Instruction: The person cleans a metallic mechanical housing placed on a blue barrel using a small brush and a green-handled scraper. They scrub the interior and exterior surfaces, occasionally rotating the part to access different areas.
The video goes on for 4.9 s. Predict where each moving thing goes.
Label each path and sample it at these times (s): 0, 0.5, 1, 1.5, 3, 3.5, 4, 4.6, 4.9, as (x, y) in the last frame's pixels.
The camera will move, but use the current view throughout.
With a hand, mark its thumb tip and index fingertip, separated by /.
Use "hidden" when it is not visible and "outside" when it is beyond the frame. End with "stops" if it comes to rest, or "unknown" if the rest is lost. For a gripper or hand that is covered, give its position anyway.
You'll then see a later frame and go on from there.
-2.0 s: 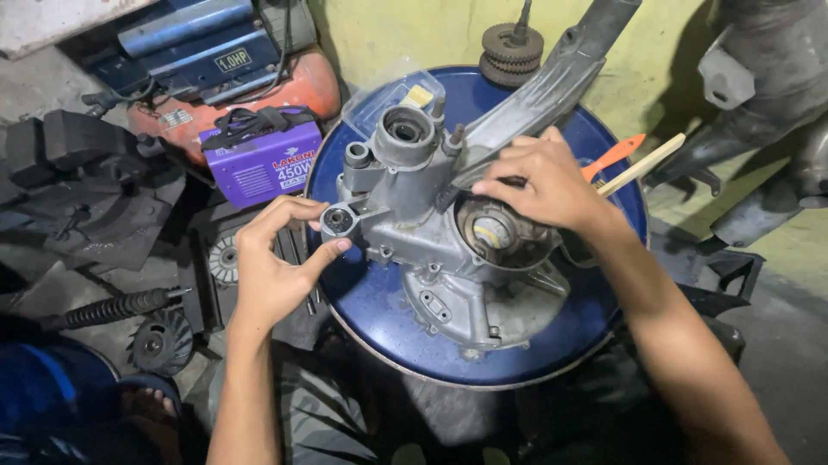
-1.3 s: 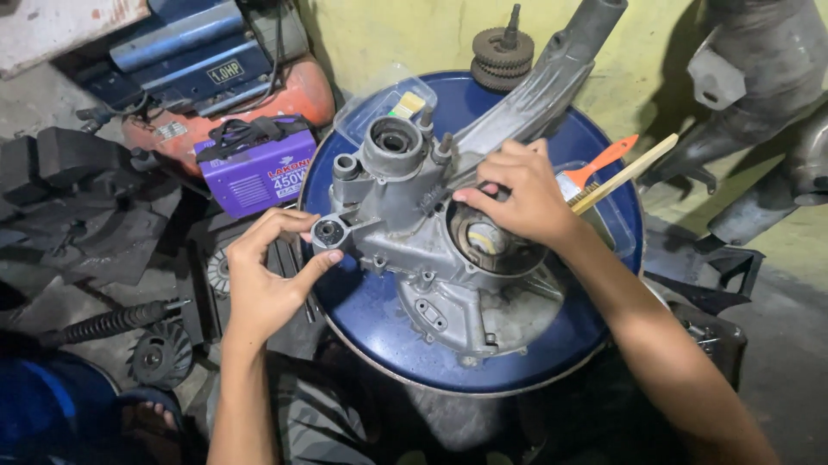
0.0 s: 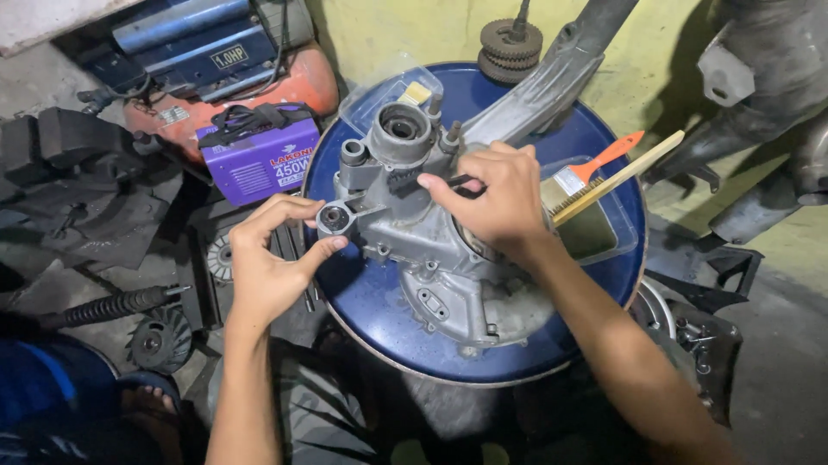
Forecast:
small black scrub brush: (437, 181) (477, 173) (458, 196) (442, 212) (469, 179) (453, 188) (463, 177) (419, 193) (422, 197)
right hand: (424, 178)/(478, 200) (462, 176)/(509, 188) (444, 204)/(485, 200) (431, 217)/(472, 210) (454, 190)/(481, 188) (439, 200)/(471, 198) (443, 180)/(479, 184) (458, 206)/(430, 198) (464, 204)/(431, 200)

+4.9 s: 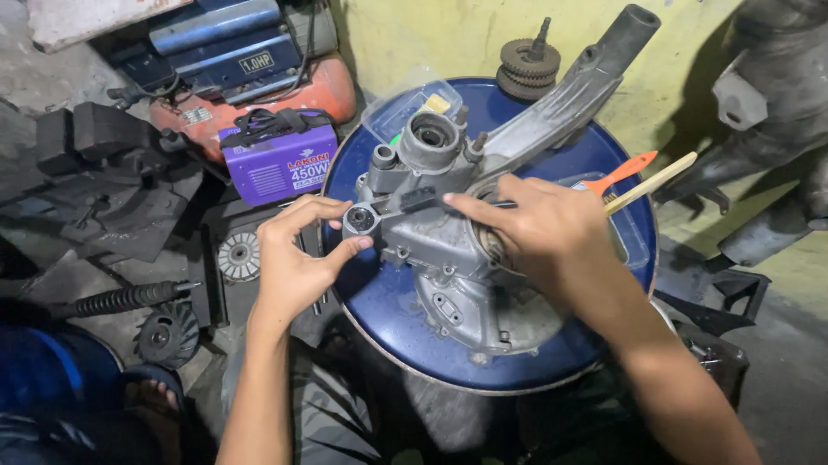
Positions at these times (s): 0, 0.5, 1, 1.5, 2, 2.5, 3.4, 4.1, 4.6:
small black scrub brush: (453, 200) (436, 196) (406, 200) (396, 191) (406, 193) (380, 178) (384, 188) (414, 203) (427, 213)
right hand: (494, 209)/(461, 204) (466, 197)/(436, 183) (433, 203)/(419, 195) (429, 187)/(444, 213) (432, 182)/(409, 187) (425, 173)/(423, 175) (417, 178)/(421, 183) (424, 214)/(408, 207) (441, 225)/(417, 213)

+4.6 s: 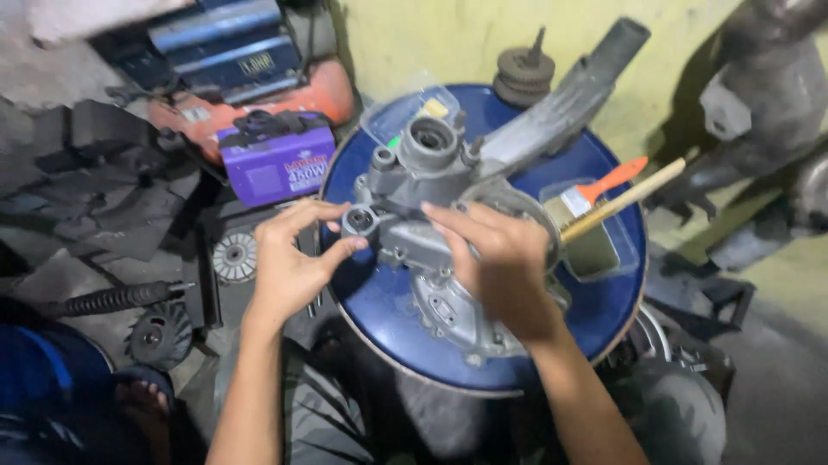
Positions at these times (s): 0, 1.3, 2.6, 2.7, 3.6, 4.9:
small black scrub brush: (424, 213) (461, 278) (465, 282) (459, 286) (460, 300) (458, 290)
left hand: (363, 240)/(351, 212) (337, 241)/(345, 228) (381, 334)/(354, 329) (380, 334)/(353, 328) (452, 405)/(451, 379) (360, 242)/(348, 214)
right hand: (437, 225)/(414, 213) (478, 291)/(451, 278) (486, 312)/(460, 283) (480, 314)/(452, 286) (472, 325)/(450, 296) (476, 318)/(451, 288)

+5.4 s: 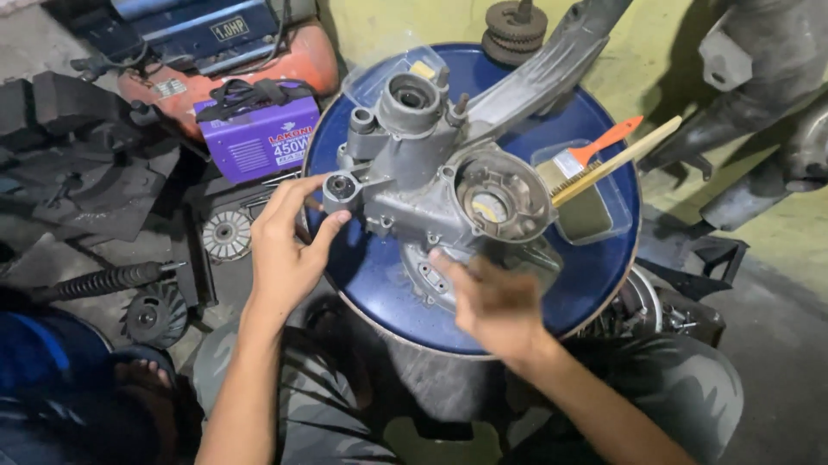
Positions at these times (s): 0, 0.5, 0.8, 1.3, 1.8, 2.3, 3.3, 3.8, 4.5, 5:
small black scrub brush: (442, 258) (425, 254) (426, 241) (431, 252) (435, 249) (432, 248) (441, 247) (446, 244) (452, 231) (446, 254)
right hand: (464, 295)/(439, 258) (448, 279)/(418, 255) (453, 267)/(423, 240) (453, 272)/(422, 253) (462, 277)/(434, 248) (453, 273)/(428, 253) (470, 280)/(441, 247) (465, 263)/(444, 242) (479, 262)/(455, 242) (462, 296)/(448, 251)

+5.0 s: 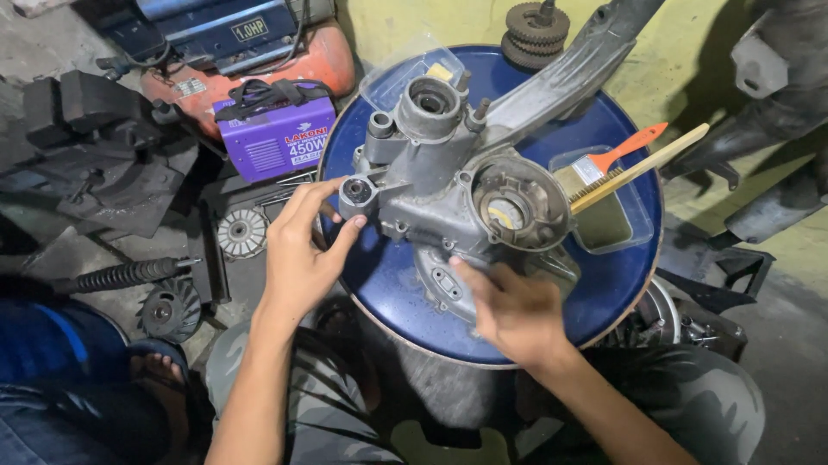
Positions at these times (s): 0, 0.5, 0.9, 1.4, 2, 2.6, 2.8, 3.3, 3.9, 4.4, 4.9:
gray metal engine housing: (462, 191) (461, 190) (463, 190) (449, 172) (445, 171) (439, 181) (440, 181) (444, 176) stops
small black scrub brush: (461, 262) (463, 242) (462, 251) (460, 257) (445, 256) (463, 174) (443, 152) (444, 146) (462, 157) (489, 135) (439, 155)
left hand: (359, 216)/(346, 185) (358, 216)/(345, 185) (367, 212)/(346, 178) (341, 136)/(332, 103) (344, 138)/(328, 104) (343, 151)/(320, 126) stops
right hand: (476, 305)/(463, 259) (492, 273)/(466, 248) (492, 291)/(465, 250) (487, 289)/(459, 264) (468, 281)/(439, 262) (488, 202)/(467, 183) (456, 161)/(449, 157) (457, 163)/(448, 164) (463, 166)/(450, 161) (511, 141)/(504, 133) (458, 160)/(447, 153)

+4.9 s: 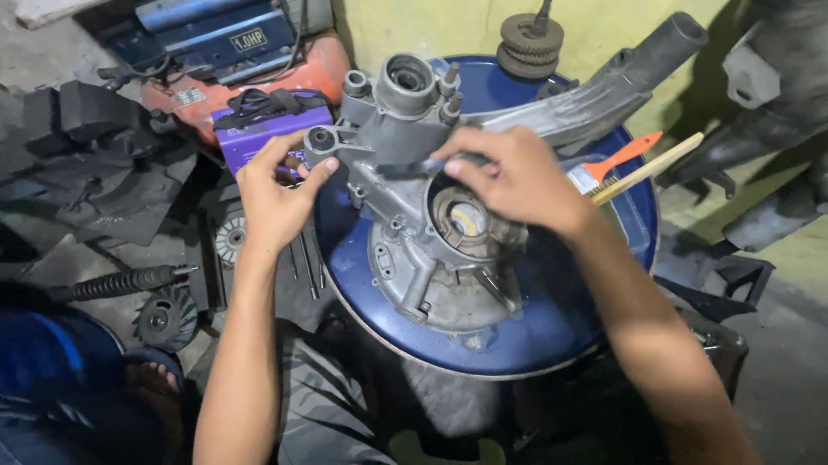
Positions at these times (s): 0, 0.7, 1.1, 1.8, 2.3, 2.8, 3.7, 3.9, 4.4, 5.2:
gray metal engine housing: (436, 183) (437, 183) (436, 185) (433, 187) (431, 191) (431, 191) (428, 200) stops
small black scrub brush: (431, 167) (398, 207) (402, 208) (674, 198) (647, 221) (647, 214) (447, 229) (461, 236) (637, 199) (616, 190)
green-handled brush: (439, 86) (439, 86) (439, 86) (439, 86) (439, 86) (439, 86) (439, 86) (439, 86) (439, 86) (421, 96)
left hand: (331, 164)/(312, 133) (332, 164)/(312, 134) (331, 165)/(312, 134) (327, 160)/(316, 134) (330, 165)/(314, 134) (330, 168)/(314, 137) (316, 170)/(310, 175) (306, 174)/(310, 174) (301, 111)/(297, 136) (400, 117)/(393, 106)
right hand: (449, 171)/(439, 164) (412, 210)/(403, 204) (430, 217)/(414, 211) (700, 214)/(679, 230) (650, 227)/(639, 228) (651, 222)/(648, 224) (479, 235)/(461, 234) (496, 237)/(481, 241) (660, 205)/(651, 212) (616, 197)/(625, 184)

